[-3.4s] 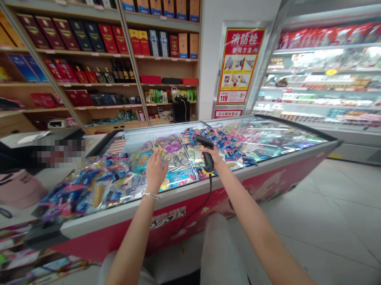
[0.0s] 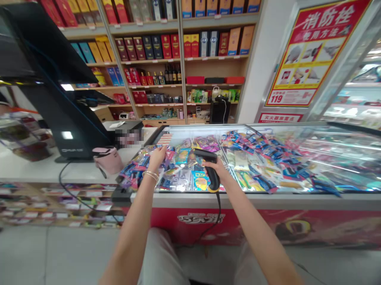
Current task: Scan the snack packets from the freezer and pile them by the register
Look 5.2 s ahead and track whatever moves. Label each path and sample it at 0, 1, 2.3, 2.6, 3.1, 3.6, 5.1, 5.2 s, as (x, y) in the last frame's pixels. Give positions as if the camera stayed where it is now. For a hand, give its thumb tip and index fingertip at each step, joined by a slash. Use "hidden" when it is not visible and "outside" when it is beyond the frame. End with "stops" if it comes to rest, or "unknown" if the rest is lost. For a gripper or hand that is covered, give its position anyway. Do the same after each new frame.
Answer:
black and yellow barcode scanner: (211, 168) (189, 169) (307, 172) (308, 175) (303, 174) (279, 162) (285, 163) (283, 160)
clear packet with yellow snack: hidden hidden hidden (263, 163) (265, 162) (243, 144) (244, 145) (238, 144)
right hand: (202, 163)/(205, 160) (182, 166)/(185, 165) (298, 164)/(297, 164) (300, 167)/(300, 168) (296, 166)/(295, 167) (276, 154)/(274, 157) (279, 155)/(277, 157) (277, 154)/(274, 156)

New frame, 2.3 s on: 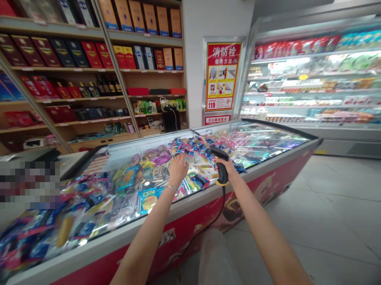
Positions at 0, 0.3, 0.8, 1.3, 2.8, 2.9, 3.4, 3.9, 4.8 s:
black and yellow barcode scanner: (221, 164) (226, 165) (223, 166) (206, 161) (210, 160) (207, 159) (145, 179) (123, 195) (121, 200)
clear packet with yellow snack: hidden (200, 164) (201, 163) (180, 151) (180, 152) (174, 153) (88, 180) (51, 196) hidden
left hand: (185, 162)/(187, 155) (201, 164)/(199, 159) (200, 165)/(201, 161) (182, 155)/(179, 158) (181, 157)/(178, 160) (174, 158)/(170, 162) (89, 184)/(81, 191) (51, 201)/(37, 195) (66, 198)/(59, 193)
right hand: (215, 159)/(216, 159) (220, 160)/(221, 161) (218, 161)/(218, 161) (202, 155)/(203, 157) (205, 154)/(205, 156) (202, 155)/(202, 157) (137, 175)/(139, 174) (113, 192)/(116, 190) (111, 196)/(115, 194)

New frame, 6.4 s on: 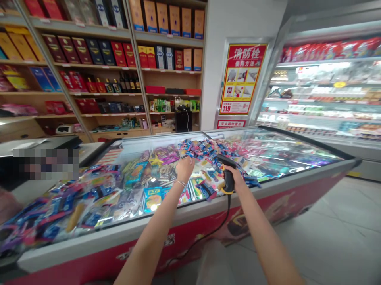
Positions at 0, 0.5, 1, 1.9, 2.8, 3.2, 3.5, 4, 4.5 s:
black and yellow barcode scanner: (228, 173) (230, 175) (228, 175) (176, 173) (177, 175) (174, 170) (153, 171) (142, 182) (143, 182)
clear packet with yellow snack: hidden (202, 163) (195, 159) (153, 157) (154, 164) (139, 164) (101, 169) hidden hidden
left hand: (194, 159)/(191, 162) (203, 167)/(197, 162) (196, 158)/(198, 155) (151, 154)/(155, 151) (153, 156)/(157, 154) (134, 155)/(139, 151) (94, 159)/(101, 155) (89, 170)/(80, 174) (89, 171)/(82, 173)
right hand: (223, 166)/(223, 167) (226, 168)/(225, 170) (224, 167)/(224, 169) (168, 169)/(171, 163) (171, 173)/(168, 163) (168, 166)/(165, 159) (147, 167)/(147, 166) (138, 176)/(138, 177) (135, 178)/(136, 177)

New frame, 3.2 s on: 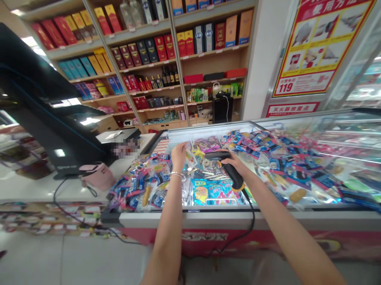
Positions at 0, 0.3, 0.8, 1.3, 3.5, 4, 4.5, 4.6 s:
black and yellow barcode scanner: (229, 167) (205, 165) (194, 174) (194, 174) (281, 165) (239, 173) stops
clear packet with yellow snack: (189, 156) (159, 158) hidden hidden hidden hidden hidden hidden
blue and pink snack packet: hidden hidden hidden hidden (232, 146) (205, 153) (209, 155) (210, 155)
left hand: (184, 146)/(188, 143) (154, 149)/(157, 145) (150, 157)/(144, 160) (150, 158)/(145, 159) (235, 143)/(232, 145) (213, 155)/(208, 153) (211, 160)/(209, 159) (211, 161)/(209, 159)
right hand: (222, 162)/(217, 153) (200, 161)/(199, 160) (190, 169)/(189, 169) (187, 170)/(187, 168) (273, 158)/(274, 160) (231, 167)/(232, 170) (228, 168)/(229, 171) (228, 168)/(229, 172)

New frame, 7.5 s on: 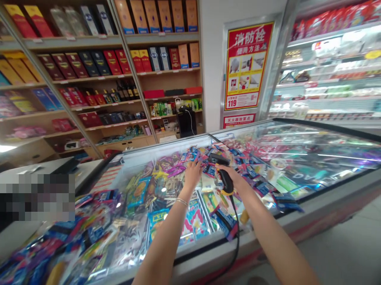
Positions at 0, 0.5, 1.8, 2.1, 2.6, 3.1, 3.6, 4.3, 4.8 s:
black and yellow barcode scanner: (223, 171) (223, 176) (194, 179) stops
blue and pink snack packet: hidden (191, 172) (164, 173) (164, 174) (164, 174) (167, 173) stops
left hand: (201, 167)/(202, 162) (194, 182)/(193, 176) (168, 180)/(164, 166) (169, 180)/(166, 166) (170, 171)/(168, 164) (175, 177)/(166, 162) (173, 174)/(170, 165) (162, 170)/(163, 163) (163, 171)/(165, 163)
right hand: (216, 167)/(218, 171) (214, 170)/(216, 175) (185, 180)/(188, 180) (184, 179)/(189, 181) (184, 180)/(188, 181) (186, 180)/(189, 182) (186, 180)/(190, 182) (185, 182)/(187, 181) (185, 181)/(190, 184)

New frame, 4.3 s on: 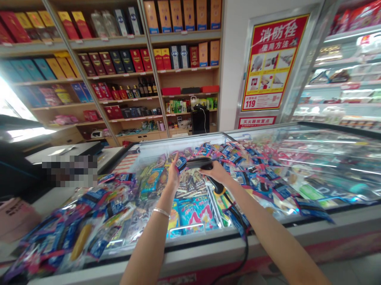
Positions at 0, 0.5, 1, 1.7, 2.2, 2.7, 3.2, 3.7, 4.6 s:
black and yellow barcode scanner: (208, 172) (207, 172) (208, 172) (176, 183) (147, 198) (151, 198) (152, 196) (218, 173) (272, 180)
blue and pink snack packet: (181, 163) (181, 164) (182, 164) (107, 171) hidden hidden hidden hidden hidden
left hand: (176, 159)/(178, 154) (177, 161)/(180, 154) (177, 162)/(180, 154) (107, 177)/(109, 165) (102, 197)/(101, 186) (88, 192)/(83, 179) (90, 198)/(85, 187) (162, 170)/(157, 157) (230, 174)/(225, 167)
right hand: (198, 172)/(201, 172) (199, 172)/(203, 176) (199, 172)/(204, 175) (163, 180)/(168, 178) (137, 197)/(140, 197) (139, 197)/(143, 198) (143, 194)/(145, 195) (207, 168)/(210, 170) (262, 172)/(264, 176)

